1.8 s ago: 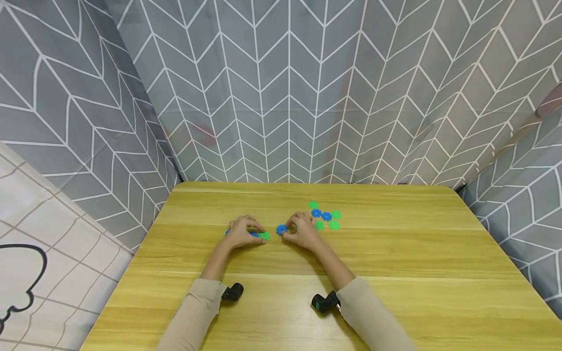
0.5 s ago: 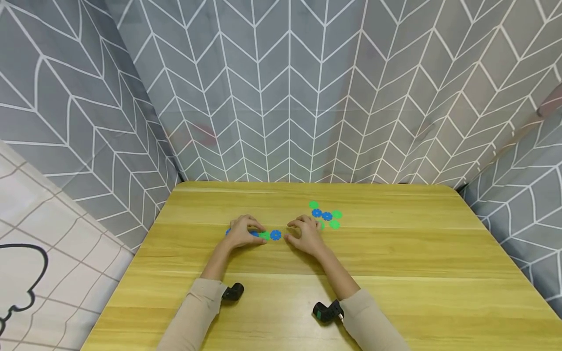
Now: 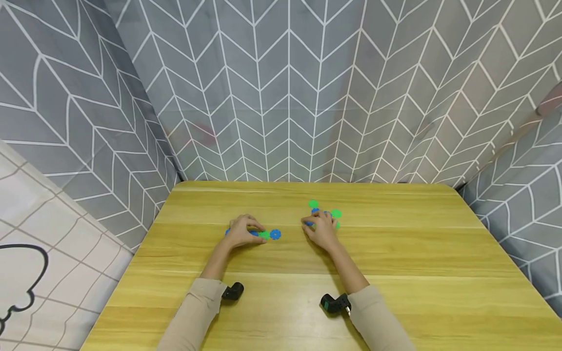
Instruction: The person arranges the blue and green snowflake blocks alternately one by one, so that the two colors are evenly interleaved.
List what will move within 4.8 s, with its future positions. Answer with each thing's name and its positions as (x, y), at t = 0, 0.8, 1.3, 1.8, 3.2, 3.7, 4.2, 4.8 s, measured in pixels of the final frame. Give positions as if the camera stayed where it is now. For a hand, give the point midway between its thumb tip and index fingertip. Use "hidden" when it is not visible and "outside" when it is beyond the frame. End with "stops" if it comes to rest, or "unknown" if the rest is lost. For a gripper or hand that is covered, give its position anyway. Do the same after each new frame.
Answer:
right hand: (300, 226) (320, 227) (321, 228) (321, 228) (317, 230) stops

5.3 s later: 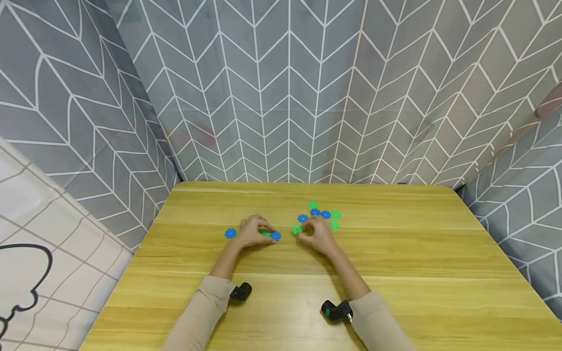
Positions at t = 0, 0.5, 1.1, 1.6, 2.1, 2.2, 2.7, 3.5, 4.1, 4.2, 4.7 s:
right hand: (299, 234) (290, 237) (287, 238) (292, 231) (302, 222) stops

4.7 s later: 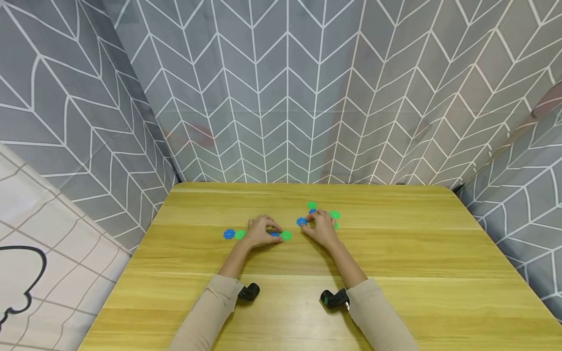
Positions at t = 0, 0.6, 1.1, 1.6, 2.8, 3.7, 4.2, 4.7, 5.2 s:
blue snowflake block: (302, 222) (302, 221) (301, 222) (302, 223) (296, 237) stops
left hand: (281, 238) (286, 238) (285, 239) (285, 239) (285, 240) (285, 240) (285, 240) (286, 239) (295, 240)
right hand: (303, 225) (303, 225) (303, 225) (303, 227) (304, 233) (332, 232) stops

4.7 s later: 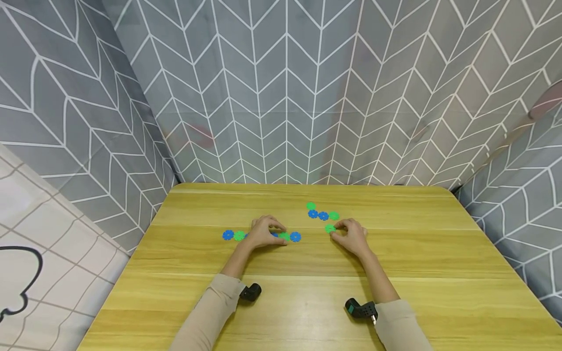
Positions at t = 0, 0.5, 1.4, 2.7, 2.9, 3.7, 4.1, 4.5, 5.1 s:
green snowflake block: (329, 228) (330, 228) (331, 229) (306, 236) stops
right hand: (332, 233) (332, 232) (333, 233) (308, 240) (308, 240) (326, 219) stops

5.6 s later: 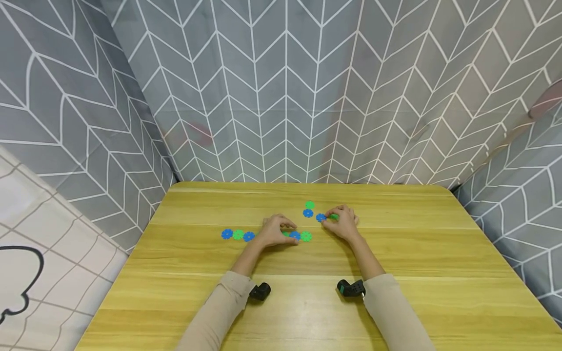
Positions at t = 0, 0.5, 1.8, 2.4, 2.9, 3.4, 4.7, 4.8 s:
blue snowflake block: (321, 217) (321, 217) (316, 229) (317, 236) stops
right hand: (323, 221) (324, 222) (319, 234) (319, 241) (319, 239) (324, 231) (335, 217) (335, 217)

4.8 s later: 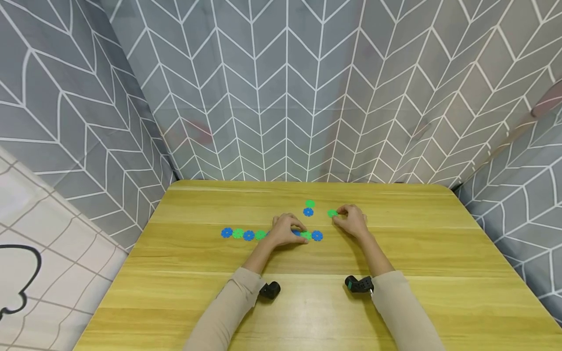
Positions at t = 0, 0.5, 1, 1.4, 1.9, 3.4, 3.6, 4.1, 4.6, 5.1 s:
green snowflake block: (332, 213) (333, 213) (332, 213) (333, 213) (332, 222) (328, 236) stops
left hand: (307, 239) (308, 238) (318, 236) stops
right hand: (335, 216) (335, 217) (335, 216) (336, 217) (336, 225) (328, 227) (319, 217) (309, 208) (316, 208) (317, 213)

